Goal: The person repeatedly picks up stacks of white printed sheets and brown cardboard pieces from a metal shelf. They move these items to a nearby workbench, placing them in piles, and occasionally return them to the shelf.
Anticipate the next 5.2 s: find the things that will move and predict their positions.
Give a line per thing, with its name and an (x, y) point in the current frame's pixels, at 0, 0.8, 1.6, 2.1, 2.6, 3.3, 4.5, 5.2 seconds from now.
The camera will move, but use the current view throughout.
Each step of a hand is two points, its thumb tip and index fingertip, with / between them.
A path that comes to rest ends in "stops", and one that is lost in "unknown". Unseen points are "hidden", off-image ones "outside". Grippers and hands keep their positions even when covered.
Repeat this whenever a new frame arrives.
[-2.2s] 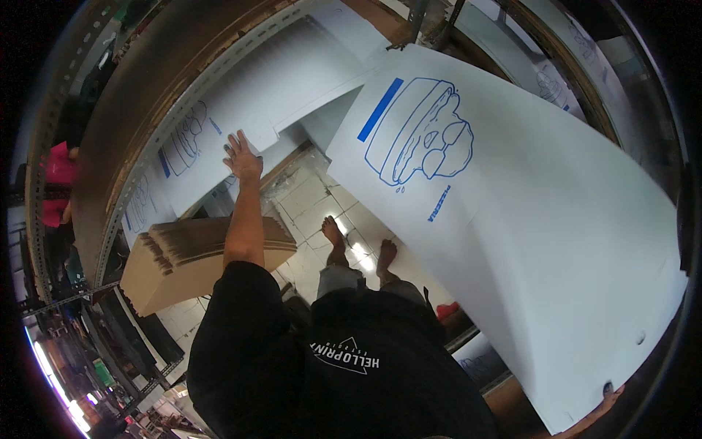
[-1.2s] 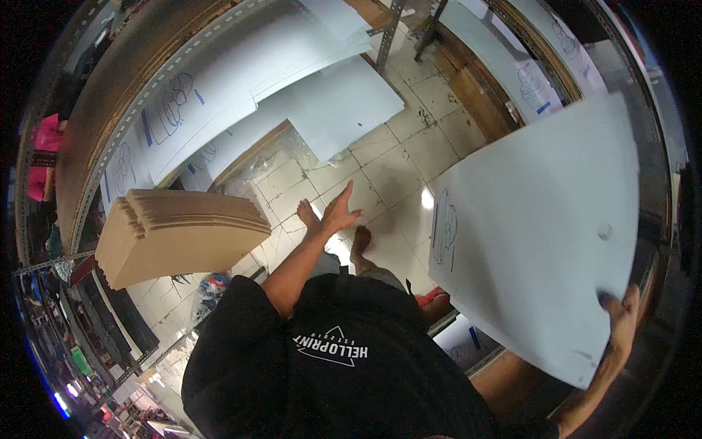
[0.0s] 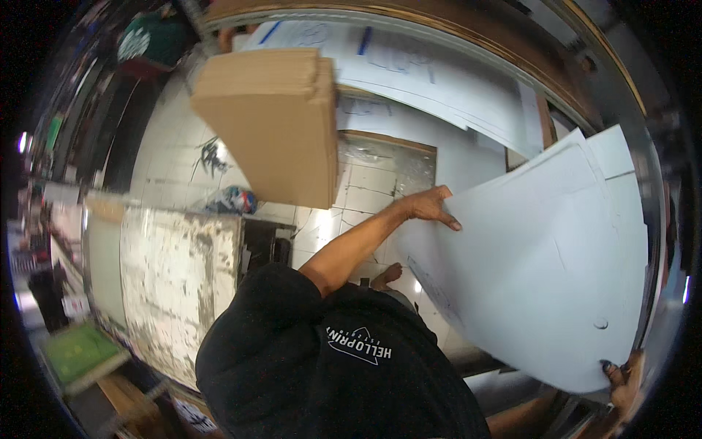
stack of white printed sheets with brown backs: (532, 263) (478, 159) (221, 202) (194, 257) (184, 260) (211, 246) (146, 237) (303, 133)
left hand: (456, 229)/(461, 214) (294, 163)/(293, 122) (56, 294)/(27, 233) (102, 279)/(84, 274) (112, 298)/(86, 273) (43, 272)/(32, 284) unknown
right hand: (609, 370)/(628, 340) (615, 278)/(625, 262) (397, 216)/(396, 208) (356, 224)/(356, 206) (351, 232)/(358, 199) (335, 240)/(332, 231) (371, 220)/(366, 200) (462, 102)/(453, 76)

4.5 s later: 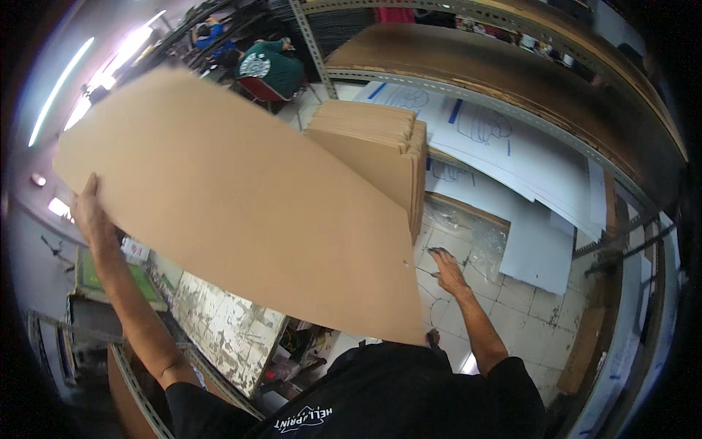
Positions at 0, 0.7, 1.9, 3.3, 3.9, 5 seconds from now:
stack of white printed sheets with brown backs: (247, 209) (388, 155) (378, 203) hidden hidden hidden
stack of white sheets with blue print: (521, 154) (521, 154) (521, 154) (527, 170) (534, 184) (579, 174)
left hand: (93, 176)/(89, 170) (282, 296)/(219, 229) (325, 177)/(323, 168) (366, 235)/(366, 233) (461, 195)/(457, 201) (462, 176)/(473, 179)
right hand: (435, 270)/(435, 251) (519, 167)/(516, 145) (444, 235)/(448, 228) (571, 216)/(580, 225) (608, 214)/(606, 217) (639, 272)/(636, 274)

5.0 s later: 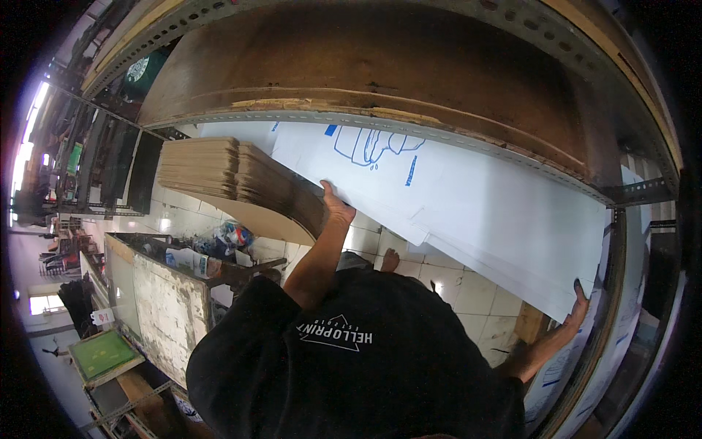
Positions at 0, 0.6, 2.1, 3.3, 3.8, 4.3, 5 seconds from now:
stack of white sheets with blue print: (461, 203) (438, 215) (450, 271) hidden (519, 393) (483, 361) (462, 339)
left hand: (322, 180)/(343, 173) (316, 181)/(328, 179) (305, 160)/(315, 165) (379, 231)/(369, 232) (428, 311)/(419, 289) (404, 302)/(407, 286) (511, 339)/(512, 316)
right hand: (580, 283)/(577, 278) (560, 325)/(566, 317) (541, 411)/(545, 408) unknown

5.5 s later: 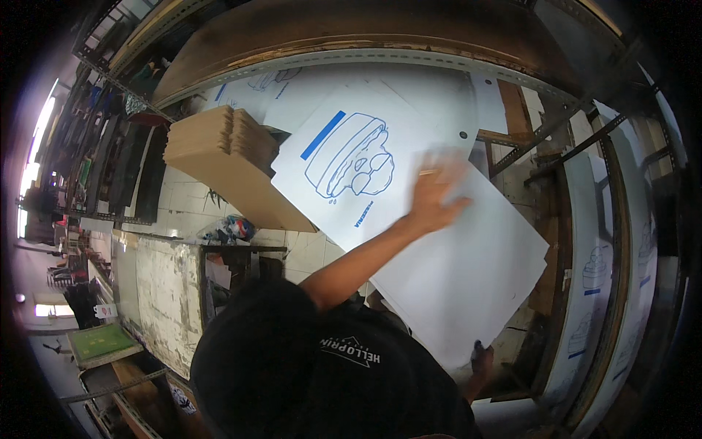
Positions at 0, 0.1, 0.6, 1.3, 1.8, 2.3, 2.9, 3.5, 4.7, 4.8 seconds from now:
stack of white sheets with blue print: (411, 219) (418, 217) (420, 209) (413, 208) (391, 178) (402, 182) (411, 181) (393, 157) (372, 166) (365, 162)
left hand: (461, 200)/(454, 165) (374, 189)/(333, 179) (324, 200)/(333, 194) (285, 155)/(294, 149) (265, 134)/(271, 137) (295, 160)/(272, 162) (332, 181)/(342, 180) (330, 251)/(332, 249) (381, 191)/(382, 187) (383, 191)/(383, 185)
right hand: (485, 352)/(485, 355) (484, 350)/(483, 349) (497, 346)/(499, 343) (477, 284)/(481, 279) (424, 219)/(442, 219) (470, 229)/(485, 232) (493, 209)/(503, 208) (512, 152)/(521, 149) (448, 164)/(454, 158) (442, 161)/(449, 156)

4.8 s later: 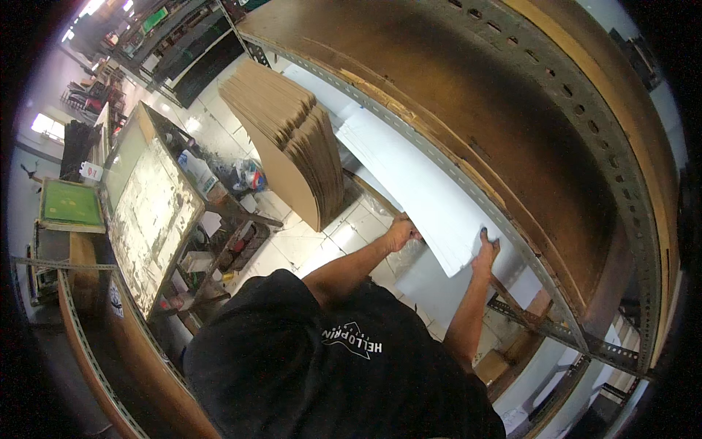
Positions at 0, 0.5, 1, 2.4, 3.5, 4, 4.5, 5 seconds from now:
stack of white sheets with blue print: (417, 187) (436, 182) (454, 190) (464, 245) (459, 256) (451, 252) (341, 227) (208, 257)
left hand: (417, 222)/(420, 217) (415, 219)/(426, 194) (366, 224)/(366, 206) (402, 234)/(403, 235) (410, 218)/(403, 211) (406, 211)/(402, 202) (266, 269)/(267, 262) (152, 295)/(154, 285)
right hand: (483, 229)/(490, 228) (524, 212)/(528, 211) (547, 270)/(555, 271) (517, 328)/(525, 325) (482, 359)/(483, 353) (481, 366)/(482, 358) (431, 376)/(434, 365) (383, 348)/(406, 317)

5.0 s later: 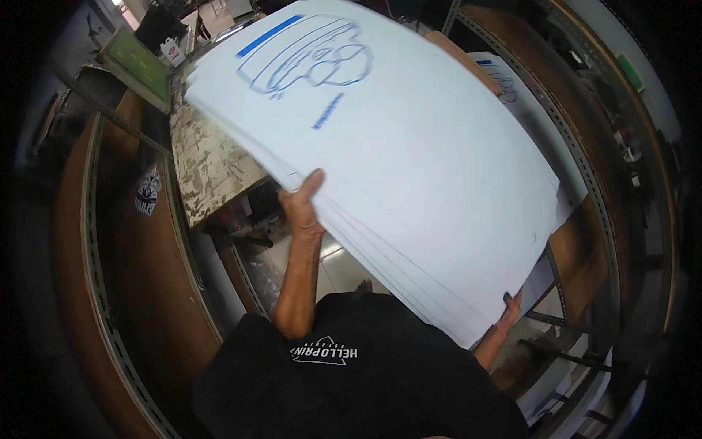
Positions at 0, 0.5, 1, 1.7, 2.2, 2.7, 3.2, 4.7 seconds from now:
stack of white sheets with blue print: (400, 165) (355, 135) (352, 140) (320, 59) (296, 56) (287, 56) (280, 50) (319, 31)
left hand: (320, 175)/(315, 166) (270, 179)/(274, 174) (286, 182)/(275, 200) (241, 18)/(245, 3) (226, 23)/(226, 8) (219, 26)/outside stops
right hand: (505, 300)/(518, 280) (470, 195)/(475, 171) (469, 169)/(480, 162) (486, 185)/(511, 174) (442, 152)/(466, 141) (442, 145)/(467, 138) (466, 132)/(480, 124) (543, 106)/(555, 104)

